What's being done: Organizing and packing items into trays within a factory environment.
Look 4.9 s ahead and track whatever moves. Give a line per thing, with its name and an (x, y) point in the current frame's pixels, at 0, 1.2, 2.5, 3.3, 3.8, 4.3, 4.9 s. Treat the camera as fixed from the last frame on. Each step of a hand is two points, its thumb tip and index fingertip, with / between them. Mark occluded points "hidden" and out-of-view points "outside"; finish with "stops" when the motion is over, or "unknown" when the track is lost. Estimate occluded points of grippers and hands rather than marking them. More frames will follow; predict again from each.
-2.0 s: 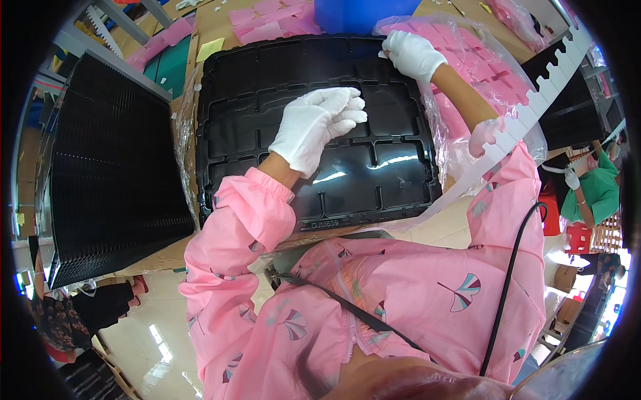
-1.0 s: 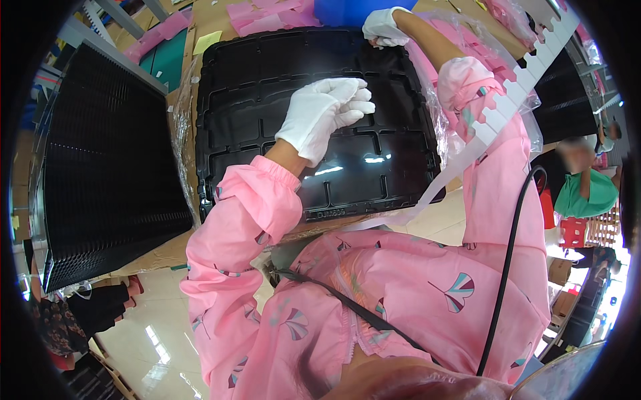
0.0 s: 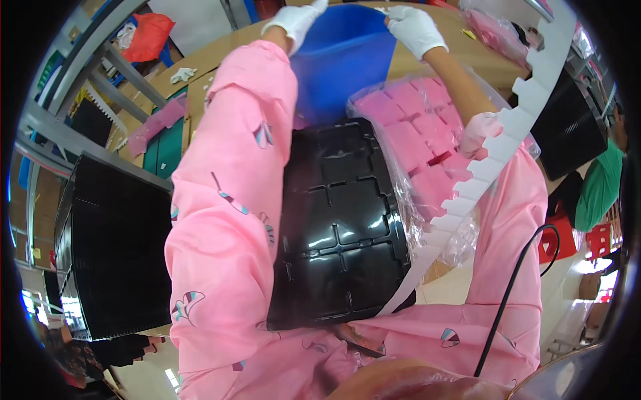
pink foam sheet with cross slots: (421, 135) (435, 132) (264, 222) (272, 231) (276, 250) (253, 306) (248, 315)
blue plastic bin: (340, 60) (330, 87) stops
left hand: (323, 1)/(311, 16) (332, 103)/(331, 83) (215, 217)/(206, 195) (207, 222)/(205, 203) (205, 255)/(210, 239) (193, 252)/(201, 231) (196, 294)/(201, 277)
right hand: (387, 19)/(389, 16) (447, 88)/(451, 81) (354, 222)/(344, 182) (383, 212)/(374, 205) (396, 250)/(384, 248) (396, 257)/(380, 252) (386, 279)/(368, 279)

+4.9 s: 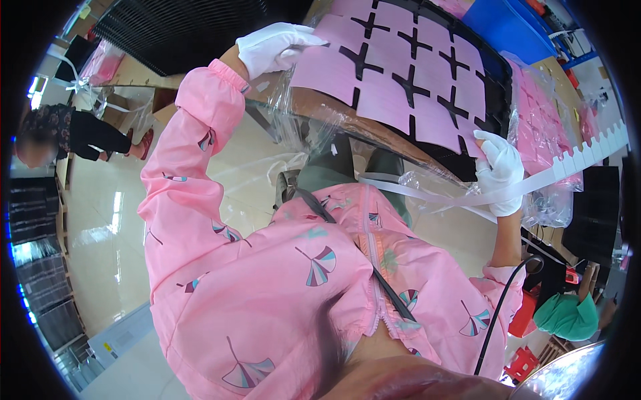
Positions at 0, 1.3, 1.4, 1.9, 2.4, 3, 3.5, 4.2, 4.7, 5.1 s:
pink foam sheet with cross slots: (411, 66) (476, 39) (473, 40) (474, 38) (460, 57) (458, 59) (459, 62) (456, 59) (443, 61) (441, 62)
left hand: (318, 41)/(325, 40) outside outside (388, 8)/outside (368, 24)/(366, 10) (363, 29)/(358, 14) (365, 27)/(355, 15) (387, 13)/(383, 3) (412, 27)/(400, 9) (422, 23)/(408, 2)
right hand: (486, 156)/(480, 141) (522, 111)/(520, 104) (517, 113)/(515, 106) (515, 110)/(511, 103) (490, 141)/(487, 133) (487, 145)/(483, 137) (486, 146)/(484, 142) (496, 95)/(497, 86) (477, 73)/(486, 75) (476, 60)/(487, 63)

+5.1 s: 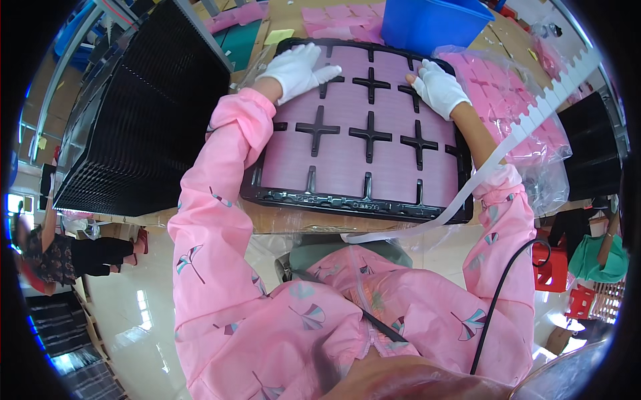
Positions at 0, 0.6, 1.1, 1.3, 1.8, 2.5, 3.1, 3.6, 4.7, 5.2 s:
left hand: (337, 72)/(315, 50) (332, 82)/(306, 58) (336, 63)/(320, 43) (329, 61)/(312, 51) (305, 173)/(299, 129) (303, 226)/(298, 160) (299, 226)/(289, 161) (295, 168)/(285, 119) (314, 115)/(304, 84) (307, 221)/(290, 157)
right hand: (410, 78)/(423, 70) (415, 91)/(432, 86) (408, 74)/(424, 68) (413, 72)/(426, 75) (429, 191)/(436, 164) (435, 220)/(434, 192) (446, 224)/(442, 198) (451, 181)/(447, 161) (442, 109)/(444, 92) (441, 214)/(438, 188)

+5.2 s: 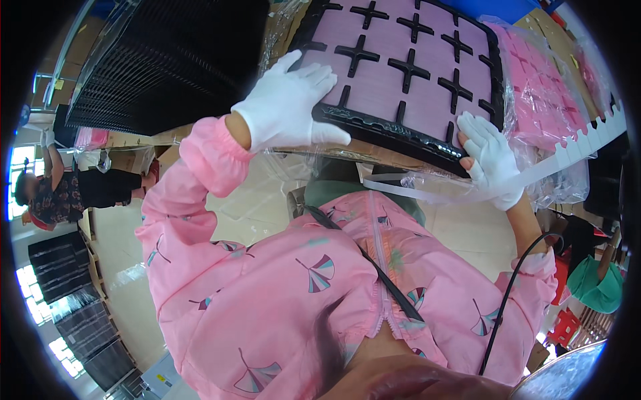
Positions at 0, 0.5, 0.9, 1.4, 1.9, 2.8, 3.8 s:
black plastic tray: (410, 56) (410, 56) (409, 59) (406, 47) hidden (118, 16) (127, 4)
left hand: (333, 142)/(326, 77) (328, 148)/(320, 86) (340, 150)/(329, 86) (377, 119)/(393, 79) outside (70, 66)/(88, 67) (90, 19)/(81, 25)
right hand: (469, 166)/(470, 140) (479, 176)/(476, 150) (470, 176)/(473, 148) (490, 169)/(495, 149) (509, 164)/(550, 123) (466, 144)/(477, 121) (466, 140)/(474, 117)

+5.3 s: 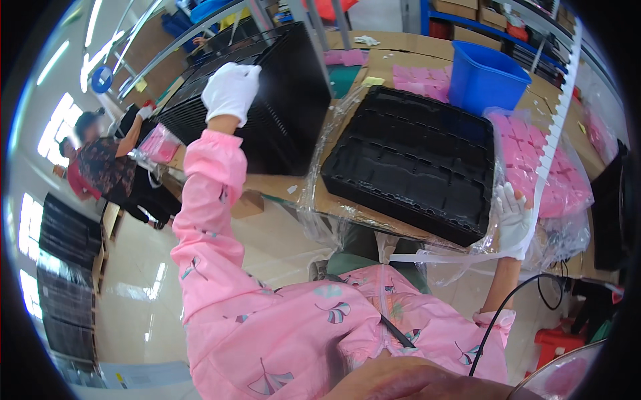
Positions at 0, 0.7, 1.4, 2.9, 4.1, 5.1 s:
long white strip of adhesive tabs: (549, 150) (578, 182) (477, 167) (448, 144) (450, 150) (432, 157)
left hand: (258, 68)/(248, 70) (449, 120)/(453, 109) (494, 123)/(494, 125) (475, 108)/(475, 118) (472, 112)/(466, 121) (468, 111)/(463, 124)
right hand: (530, 196)/(512, 188) (539, 212)/(520, 192) (438, 204)/(434, 195) (467, 189)/(485, 168) (477, 150)/(479, 140) (468, 205)/(465, 203)

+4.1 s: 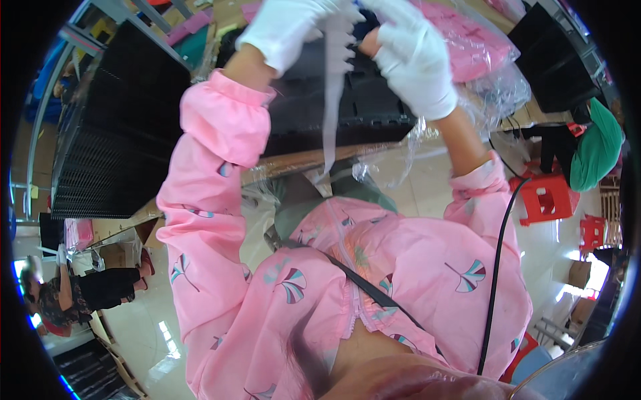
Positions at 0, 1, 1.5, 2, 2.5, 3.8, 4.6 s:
long white strip of adhesive tabs: (339, 45) (321, 65) (333, 40) (335, 39) (326, 41) (287, 36) (301, 41)
small white adhesive tab: hidden hidden hidden (339, 30) hidden (360, 25) hidden
left hand: outside/(347, 12) outside/(344, 15) (352, 6)/(351, 7) (353, 2)/(347, 16) (335, 0)/(334, 10) outside/(299, 12) (310, 2)/(315, 5)
right hand: (375, 37)/(374, 23) (388, 101)/(383, 100) (355, 44)/(358, 22) (345, 32)/(342, 17) (355, 21)/(350, 15) (360, 20)/(357, 19) (315, 42)/(308, 30)

